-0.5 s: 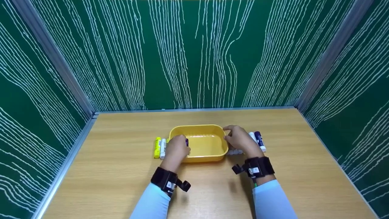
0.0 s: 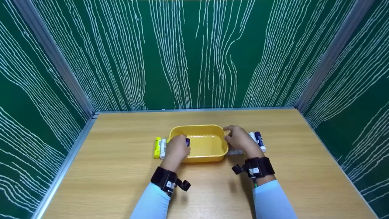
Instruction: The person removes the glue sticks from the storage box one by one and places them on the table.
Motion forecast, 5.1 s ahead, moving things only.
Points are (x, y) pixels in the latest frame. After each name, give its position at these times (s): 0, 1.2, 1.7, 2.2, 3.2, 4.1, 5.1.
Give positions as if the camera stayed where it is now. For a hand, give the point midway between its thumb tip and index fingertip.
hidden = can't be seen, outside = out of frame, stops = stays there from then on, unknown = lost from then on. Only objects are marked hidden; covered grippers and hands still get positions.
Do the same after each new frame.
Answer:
dark purple glue stick: (188, 143) (179, 134) (164, 133) (154, 137) (153, 143) (153, 143) (152, 148)
left hand: (195, 144) (188, 128) (173, 127) (162, 133) (159, 140) (158, 142) (194, 141)

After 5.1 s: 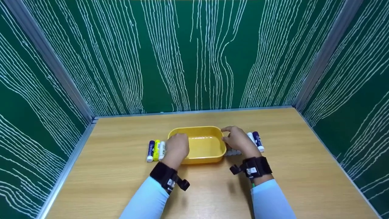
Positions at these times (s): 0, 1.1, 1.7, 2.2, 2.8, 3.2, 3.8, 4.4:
yellow glue stick: hidden hidden hidden (180, 136) (162, 131) (143, 133) (137, 144) (145, 146)
left hand: (192, 142) (191, 145) (192, 144) (189, 134) (172, 128) (153, 131) (145, 142) (153, 145)

